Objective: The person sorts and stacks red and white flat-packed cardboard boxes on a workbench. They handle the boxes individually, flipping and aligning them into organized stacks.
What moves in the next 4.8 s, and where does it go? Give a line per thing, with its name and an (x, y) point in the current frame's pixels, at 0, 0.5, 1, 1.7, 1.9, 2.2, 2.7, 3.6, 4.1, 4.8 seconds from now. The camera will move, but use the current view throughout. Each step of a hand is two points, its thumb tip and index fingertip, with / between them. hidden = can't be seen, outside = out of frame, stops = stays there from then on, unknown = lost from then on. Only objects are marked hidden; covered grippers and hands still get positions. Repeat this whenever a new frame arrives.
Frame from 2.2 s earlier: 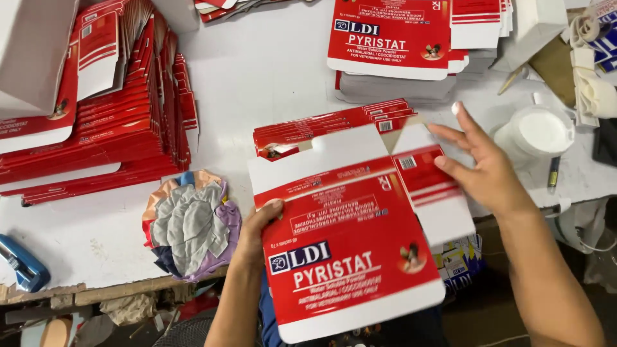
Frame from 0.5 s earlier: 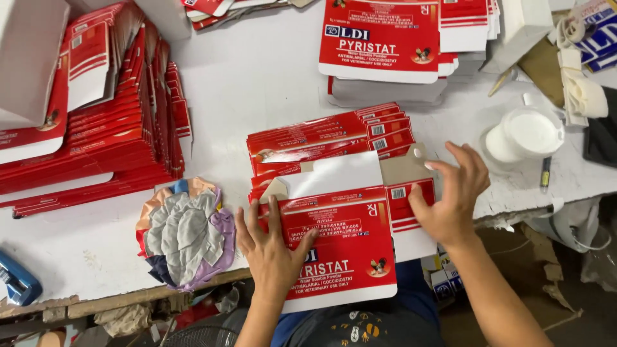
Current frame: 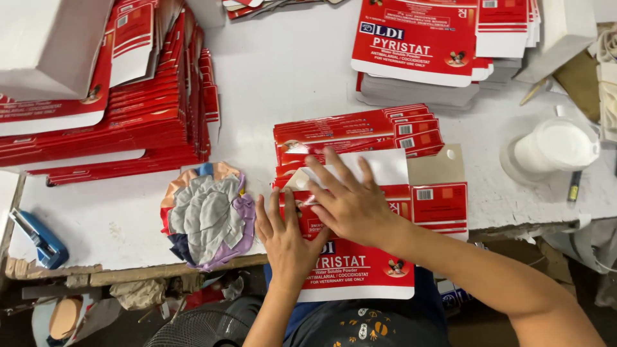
red and white Pyristat carton: (359, 224) (359, 239) (364, 254) (361, 240) (366, 235) (373, 257) (356, 237) (349, 255) hidden hidden
red and white Pyristat carton: (424, 27) (424, 27) (424, 27) (424, 27) (424, 27) (424, 27) (424, 27) (385, 166) (345, 231) (388, 249)
left hand: (329, 227)/(286, 190) (300, 225)/(297, 196) (292, 214)/(296, 211) (335, 222)/(286, 182) (340, 224)/(284, 185) (356, 237)/(297, 186) (324, 209)/(309, 182) (281, 208)/(315, 182) (252, 215)/(268, 202) (293, 198)/(302, 224)
right hand: (314, 209)/(309, 183) (445, 180)/(507, 139) (425, 188)/(444, 149) (413, 221)/(423, 198) (485, 184)/(517, 150) (484, 192)/(491, 147) (423, 177)/(453, 142) (455, 191)/(444, 179) (447, 211)/(478, 135) (471, 217)/(441, 168)

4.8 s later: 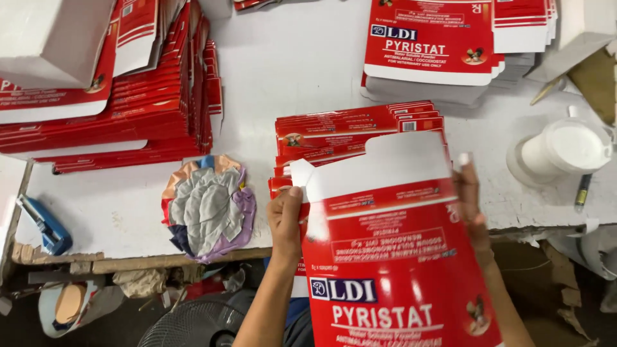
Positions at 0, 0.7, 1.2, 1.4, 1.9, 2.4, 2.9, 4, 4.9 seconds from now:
red and white Pyristat carton: (390, 246) (363, 223) (367, 215) (367, 213) (370, 216) (363, 216) (359, 217) (361, 225) (365, 247)
left hand: (295, 192)/(304, 218) (315, 210)/(292, 179) (333, 219)/(288, 179) (332, 221)/(289, 182) (334, 220)/(287, 183) (336, 221)/(290, 186) (331, 219)/(287, 188) (308, 203)/(297, 186) (324, 213)/(303, 192)
right hand: (477, 215)/(447, 164) (437, 194)/(482, 148) (528, 166)/(562, 151) (530, 166)/(566, 147) (473, 185)/(491, 149) (422, 193)/(426, 165) (336, 205)/(322, 182) (385, 168)/(382, 137) (462, 192)/(458, 161)

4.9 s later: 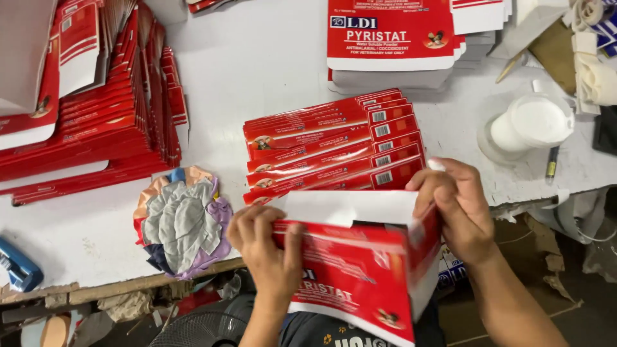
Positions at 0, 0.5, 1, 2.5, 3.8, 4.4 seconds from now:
red and white Pyristat carton: (347, 260) (339, 233) (342, 231) hidden hidden hidden
red and white Pyristat carton: (400, 19) (400, 19) (407, 21) (363, 266) (342, 223) (366, 240)
left hand: (306, 224)/(283, 204) (325, 207)/(269, 167) (358, 228)/(345, 192) (275, 210)/(280, 226) (312, 226)/(272, 195) (298, 215)/(298, 190)
right hand: (442, 192)/(437, 160) (402, 166)/(440, 132) (410, 88)/(420, 30) (456, 188)/(426, 173) (299, 211)/(290, 187) (456, 169)/(504, 122)

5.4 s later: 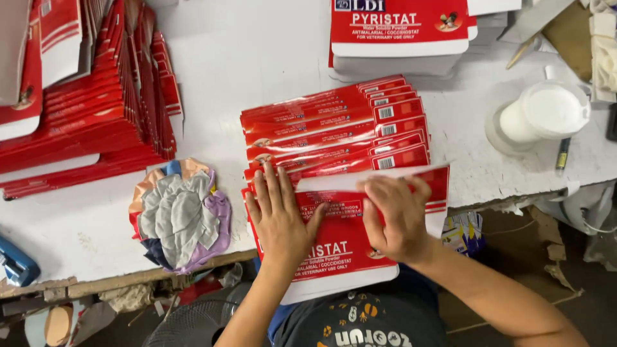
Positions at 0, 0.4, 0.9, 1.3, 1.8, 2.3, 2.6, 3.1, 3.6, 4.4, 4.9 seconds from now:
red and white Pyristat carton: (342, 231) (358, 229) (334, 223) (332, 225) hidden hidden hidden hidden hidden hidden hidden
red and white Pyristat carton: (407, 12) (407, 12) (407, 12) (407, 10) (345, 212) (317, 237) (319, 254) (326, 256) (342, 217) stops
left hand: (326, 203)/(278, 167) (325, 215)/(261, 177) (306, 197)/(260, 160) (322, 216)/(333, 186) (251, 191)/(276, 183) (216, 220)/(230, 206) (243, 226)/(251, 209) (255, 215)/(248, 209) (303, 222)/(257, 187) (310, 220)/(260, 181) (309, 220)/(259, 181)
right hand: (368, 197)/(368, 182) (473, 167)/(507, 129) (404, 161)/(428, 126) (404, 65)/(409, 8) (426, 253)/(411, 202) (419, 199)/(444, 132) (427, 180)/(450, 127) (459, 176)/(431, 168) (422, 173)/(479, 126) (414, 174)/(424, 139) (514, 145)/(562, 115)

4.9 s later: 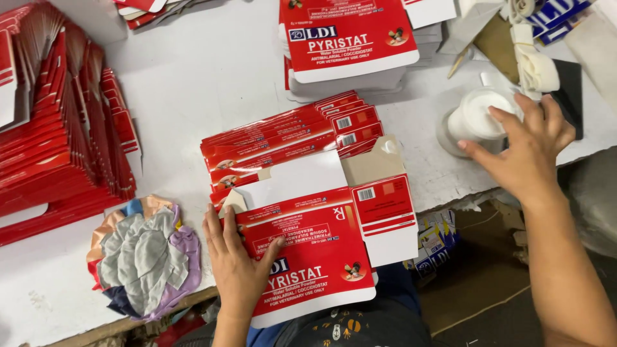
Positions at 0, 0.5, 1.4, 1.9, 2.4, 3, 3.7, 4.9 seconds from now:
red and white Pyristat carton: (313, 236) (314, 235) (302, 241) (303, 264) (324, 272) (306, 257) (306, 254) hidden
red and white Pyristat carton: (355, 24) (355, 24) (355, 24) (355, 24) (355, 24) (355, 24) (355, 24) (311, 234)
left hand: (282, 240)/(226, 207) (283, 241)/(230, 209) (281, 242)/(227, 217) (233, 259)/(223, 223) (245, 248)/(247, 244) (289, 235)/(233, 203) (266, 225)/(213, 212) (219, 218)/(244, 205)
right hand: (462, 147)/(498, 117) (470, 150)/(495, 124) (279, 225)/(255, 214) (390, 173)/(436, 117) (382, 183)/(387, 145) (339, 234)/(329, 220) (373, 178)/(387, 147) (391, 263)/(367, 200)

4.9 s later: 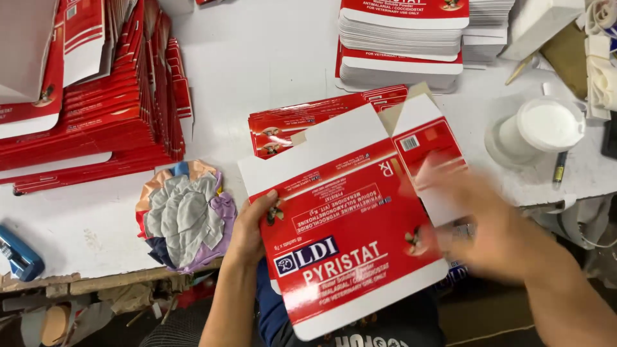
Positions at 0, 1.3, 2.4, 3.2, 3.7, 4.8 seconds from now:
red and white Pyristat carton: (349, 220) (337, 251) (347, 219) (351, 233) (354, 234) (357, 242)
left hand: (260, 195)/(282, 187) (257, 224)/(249, 210) (318, 224)/(268, 190) (275, 233)/(278, 194) (278, 206)/(279, 204) (313, 207)/(279, 196)
right hand: (432, 257)/(417, 189) (442, 193)/(438, 158) (303, 208)/(280, 183) (437, 169)/(493, 124) (402, 171)/(409, 138) (433, 173)/(430, 149)

